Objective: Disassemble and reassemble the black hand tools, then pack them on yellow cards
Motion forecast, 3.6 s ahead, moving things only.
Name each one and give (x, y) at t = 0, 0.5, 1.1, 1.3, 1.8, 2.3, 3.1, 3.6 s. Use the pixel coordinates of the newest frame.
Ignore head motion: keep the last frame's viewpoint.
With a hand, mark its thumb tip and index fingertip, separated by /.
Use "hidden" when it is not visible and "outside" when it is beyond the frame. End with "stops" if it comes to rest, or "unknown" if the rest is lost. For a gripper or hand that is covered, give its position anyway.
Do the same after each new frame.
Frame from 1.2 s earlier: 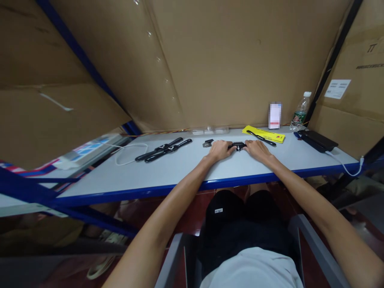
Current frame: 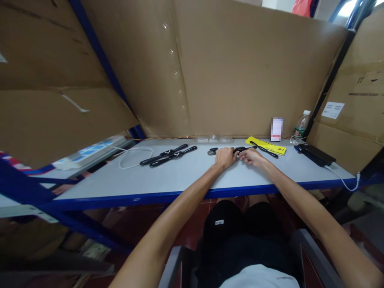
left hand: (238, 152)/(233, 154) (239, 154)/(233, 156) (237, 155)/(233, 157) (237, 155)/(233, 157) (234, 154)/(230, 157) stops
right hand: (244, 154)/(241, 158) (241, 156)/(244, 154) (242, 156)/(242, 156) (241, 156)/(242, 156) (245, 157)/(248, 153) (242, 159)/(245, 159) stops

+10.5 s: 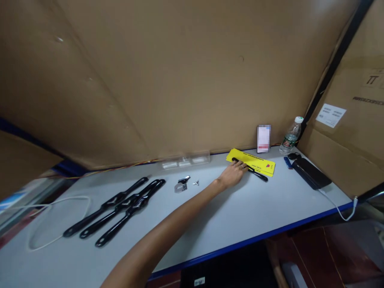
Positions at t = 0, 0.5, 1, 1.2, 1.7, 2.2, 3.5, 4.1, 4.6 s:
black spokeshave: (250, 169) (243, 194) (217, 199) (211, 201) (209, 201) (214, 193) (217, 195) stops
slotted steel blade: (181, 187) (181, 187) (181, 187) (181, 187) hidden hidden (221, 178) (215, 184) (214, 187)
black blade cap: (184, 180) (184, 180) (184, 180) (184, 180) (182, 186) (227, 172) (229, 179) hidden hidden
left hand: (241, 173)/(247, 170) (237, 198)/(240, 196) (214, 206)/(220, 201) (215, 207)/(219, 204) (211, 208)/(221, 201) (209, 198)/(210, 189) (208, 196)/(212, 195) (215, 201)/(208, 198) (215, 201)/(208, 199)

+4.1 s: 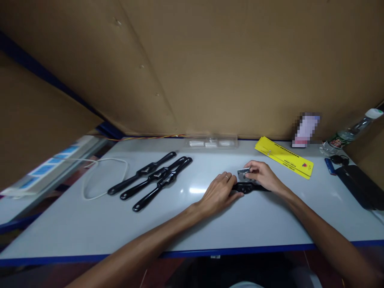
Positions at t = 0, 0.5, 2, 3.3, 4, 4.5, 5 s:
slotted steel blade: (244, 175) (243, 178) (243, 191) (244, 192) (242, 191) hidden hidden
black blade cap: hidden hidden hidden (267, 171) (248, 187) (242, 189) (245, 190)
right hand: (245, 175)/(244, 172) (247, 179)/(245, 175) (246, 180)/(242, 185) (267, 173)/(264, 171) (249, 184)/(250, 181) (251, 187)/(243, 189) (264, 172)/(261, 171)

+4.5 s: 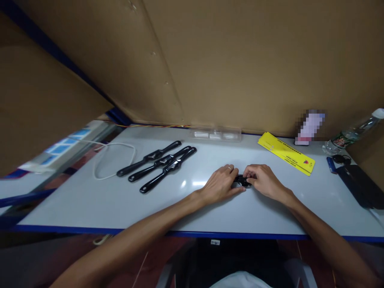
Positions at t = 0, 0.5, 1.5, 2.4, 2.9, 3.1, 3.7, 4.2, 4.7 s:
small silver screws: (261, 173) (261, 173) (248, 179) (252, 171) (254, 167) (250, 175) (245, 182) stops
right hand: (252, 180)/(244, 181) (265, 167)/(263, 165) (251, 177)/(248, 181) (255, 174)/(250, 178) (256, 168)/(253, 170) (250, 175)/(251, 175) (248, 181)/(249, 187) (247, 181)/(246, 186) (248, 185)/(242, 185)

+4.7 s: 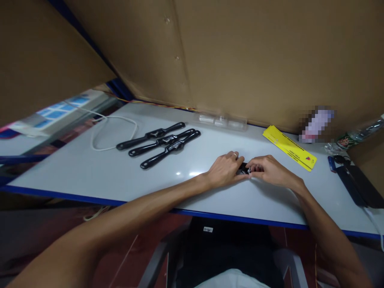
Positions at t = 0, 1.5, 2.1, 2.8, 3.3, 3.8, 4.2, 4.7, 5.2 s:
right hand: (251, 173)/(245, 173) (249, 169)/(244, 173) (248, 169)/(243, 172) (251, 159)/(257, 172) (249, 161)/(252, 171) (249, 159)/(253, 169) (245, 162)/(248, 172) (245, 163)/(249, 173) (245, 164)/(249, 175)

